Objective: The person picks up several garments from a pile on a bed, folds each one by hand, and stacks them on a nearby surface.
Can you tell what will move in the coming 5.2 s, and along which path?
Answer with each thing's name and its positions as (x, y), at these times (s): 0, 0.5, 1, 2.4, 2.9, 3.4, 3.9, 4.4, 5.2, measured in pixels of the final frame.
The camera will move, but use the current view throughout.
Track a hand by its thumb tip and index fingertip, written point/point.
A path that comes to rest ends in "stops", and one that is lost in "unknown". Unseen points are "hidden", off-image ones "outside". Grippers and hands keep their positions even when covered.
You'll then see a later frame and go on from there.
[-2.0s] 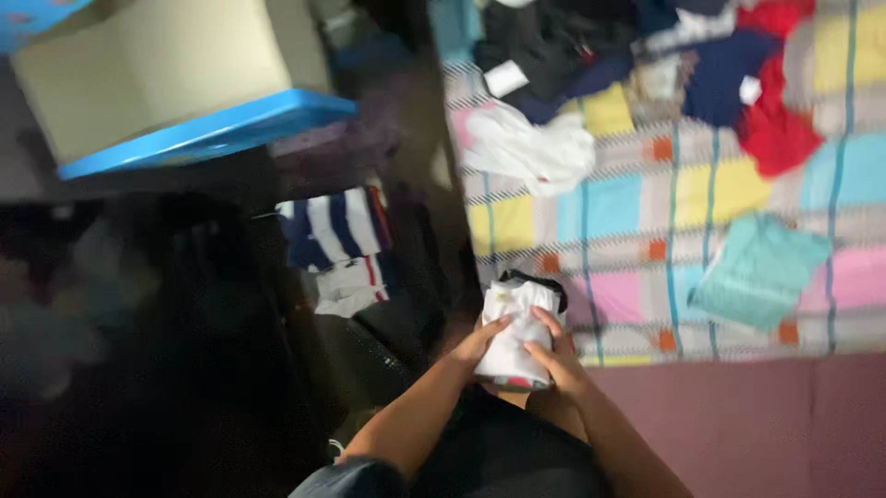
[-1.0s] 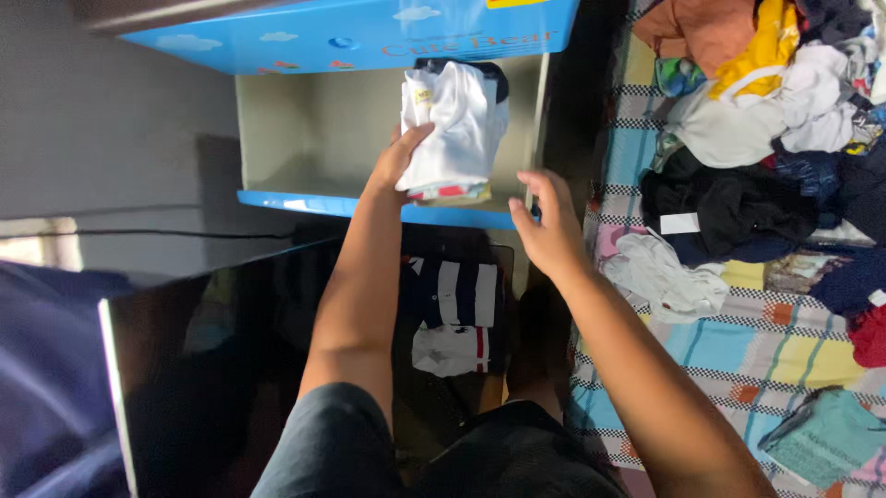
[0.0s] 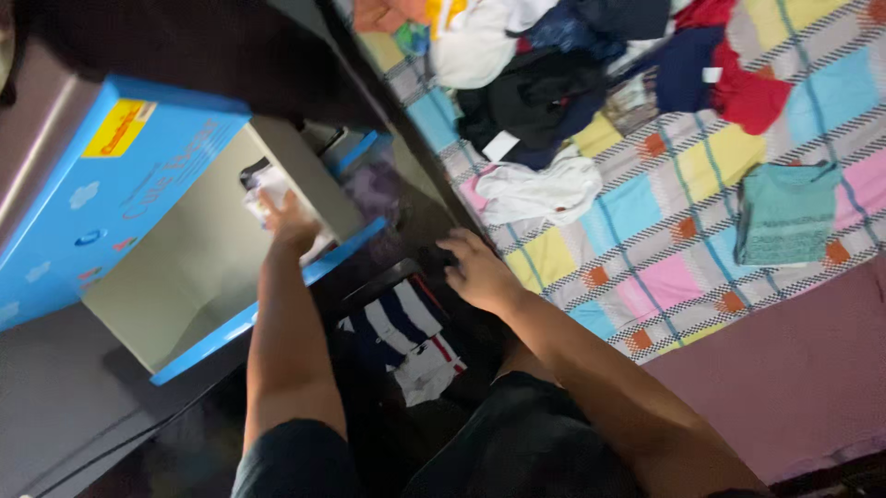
stack of folded clothes with white shirt on top: (277, 201) (292, 214) stops
navy T-shirt with picture print: (671, 77) (671, 77) (662, 85) (751, 214) (670, 278) (595, 306) (410, 337) (421, 381) (483, 417)
folded teal Calvin Klein T-shirt: (786, 213) (786, 213) (786, 213) (760, 207) (675, 268) (586, 307) (382, 318) (399, 361) (458, 398)
left hand: (315, 217)/(288, 187) (594, 170)/(594, 154) (636, 118)/(624, 116) (736, 235)/(711, 215) (656, 290)/(641, 284) (578, 315)/(585, 318) (408, 368)/(414, 345) (414, 416)/(418, 390) (477, 442)/(475, 431)
right hand: (450, 272)/(442, 242) (664, 275)/(665, 258) (735, 282)/(725, 274) (752, 250)/(766, 240) (693, 310)/(690, 298) (624, 320)/(610, 300) (448, 345)/(444, 313) (466, 354)/(453, 333) (542, 347)/(534, 333)

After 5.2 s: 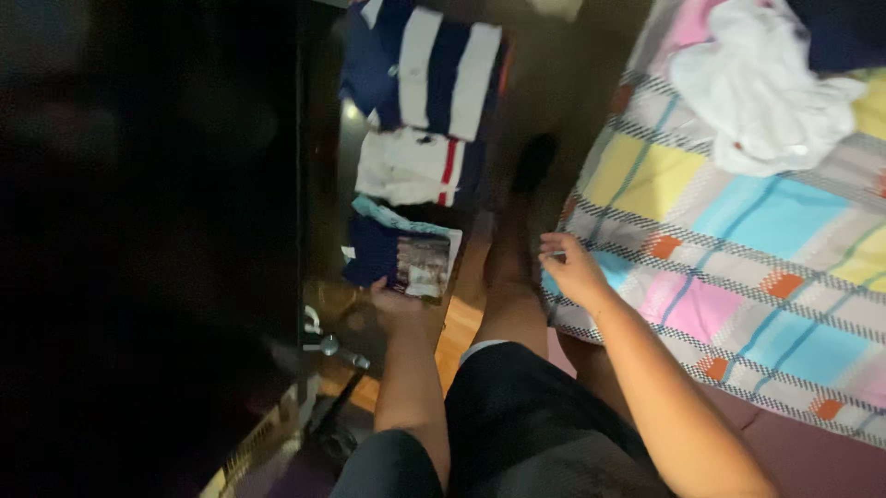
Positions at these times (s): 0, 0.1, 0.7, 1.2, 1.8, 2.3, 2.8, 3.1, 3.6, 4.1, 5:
navy T-shirt with picture print: (399, 257) (405, 250) (417, 252) (397, 242) stops
red T-shirt with black print: outside outside outside outside outside outside outside outside hidden (723, 427) (681, 451)
left hand: (381, 275)/(385, 263) (391, 266)/(394, 262) (447, 232)/(427, 199) (655, 276)/(669, 259) outside outside unknown
right hand: (542, 257)/(546, 238) (547, 256)/(551, 237) (876, 244)/(875, 242) outside outside outside outside outside unknown

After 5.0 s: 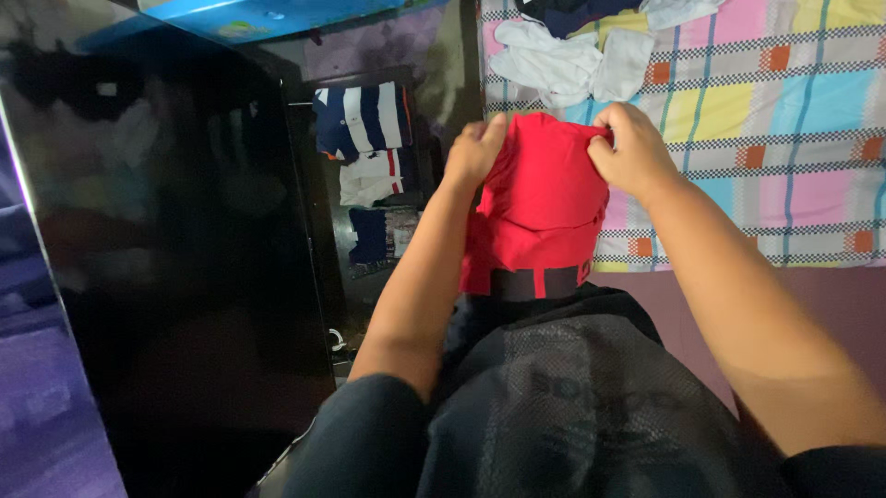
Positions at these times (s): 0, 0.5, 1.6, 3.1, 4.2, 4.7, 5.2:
red T-shirt with black print: (537, 208) (541, 222) (573, 243) (380, 226) stops
left hand: (501, 120)/(495, 133) (458, 234)/(457, 229) (531, 236)/(523, 205) (384, 245)/(377, 249) (490, 140)/(483, 136) outside outside
right hand: (597, 135)/(602, 124) (601, 228)/(605, 214) (639, 188)/(600, 183) (419, 252)/(420, 243) (538, 164)/(541, 156) (538, 88)/(542, 78) (545, 98)/(548, 89)

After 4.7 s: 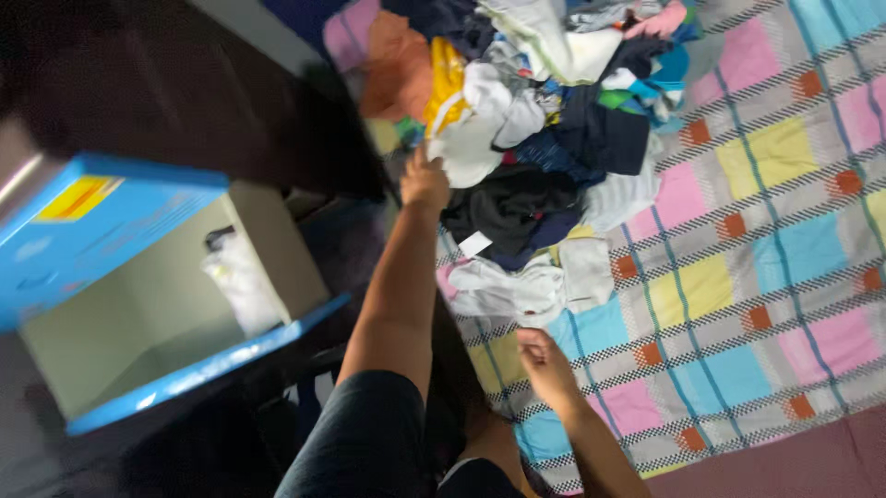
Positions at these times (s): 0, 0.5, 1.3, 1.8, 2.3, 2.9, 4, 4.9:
yellow shirt with white trim: (444, 83) (450, 111) outside outside outside outside outside outside
left hand: (441, 175)/(440, 161) (476, 191)/(472, 179) outside outside outside unknown
right hand: (521, 350)/(520, 333) (533, 360)/(530, 344) outside outside outside outside outside outside/(668, 496)

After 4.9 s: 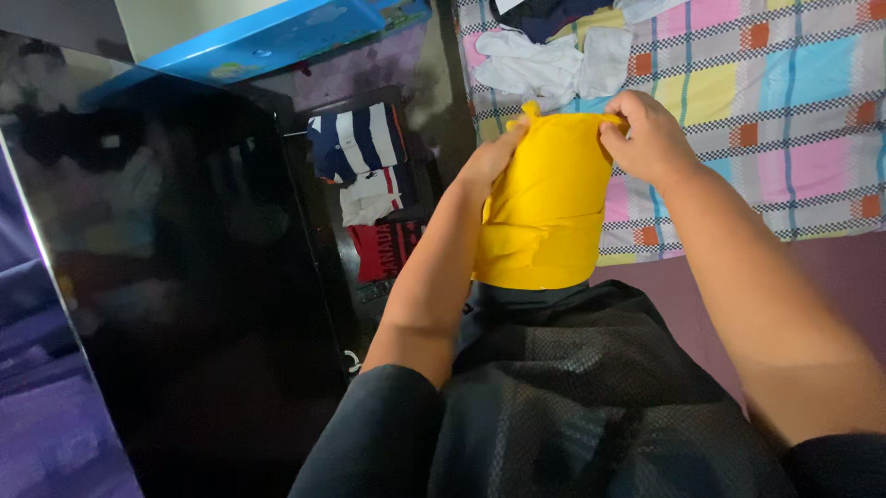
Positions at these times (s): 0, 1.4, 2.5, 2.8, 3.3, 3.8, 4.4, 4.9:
yellow shirt with white trim: (545, 201) (547, 212) (569, 227) (511, 206) (379, 257) (391, 260) (388, 256) (385, 251)
left hand: (518, 120)/(524, 136) (490, 204)/(495, 197) (562, 224)/(560, 169) (472, 254)/(466, 217) (385, 270)/(374, 257) (399, 270)/(394, 266) (414, 254)/(382, 241) (413, 249)/(380, 231)
right hand: (605, 126)/(614, 112) (611, 228)/(613, 217) (608, 245)/(591, 209) (588, 159)/(552, 170) (425, 262)/(432, 232) (422, 266)/(416, 254) (413, 271)/(419, 255) (488, 234)/(493, 217)

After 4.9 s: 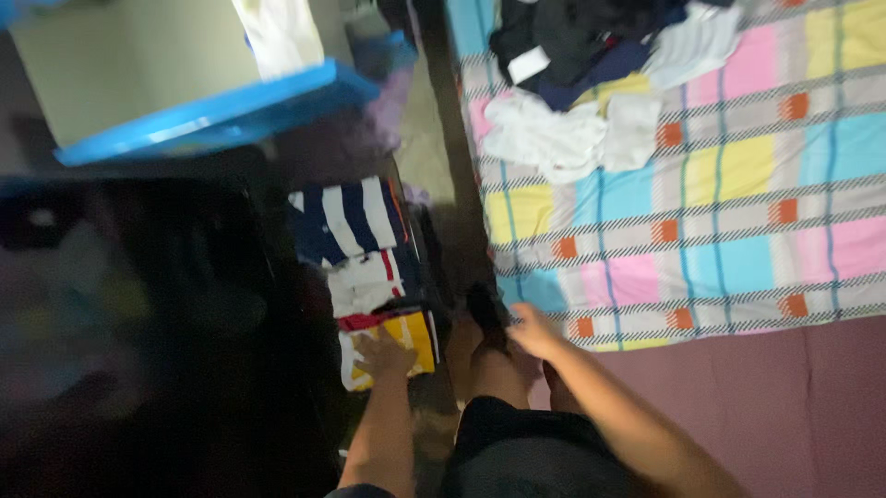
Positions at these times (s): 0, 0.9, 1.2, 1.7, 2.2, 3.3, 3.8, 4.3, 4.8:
yellow shirt with white trim: (386, 350) hidden hidden (408, 351) stops
white T-shirt with black trim: hidden outside outside (765, 184) outside outside (730, 389) (708, 395) (630, 353)
left hand: (418, 345)/(378, 323) (589, 6)/outside (602, 30)/(595, 23) (732, 107)/(780, 44) outside outside (577, 326)/(604, 330) (539, 355)/(533, 336) (558, 253)/(558, 249)
right hand: (508, 330)/(511, 307) (582, 198)/(586, 189) (613, 205)/(613, 202) (699, 205)/(738, 168) outside outside (850, 426)/(797, 386) (857, 417)/(862, 406) (765, 327)/(778, 296)

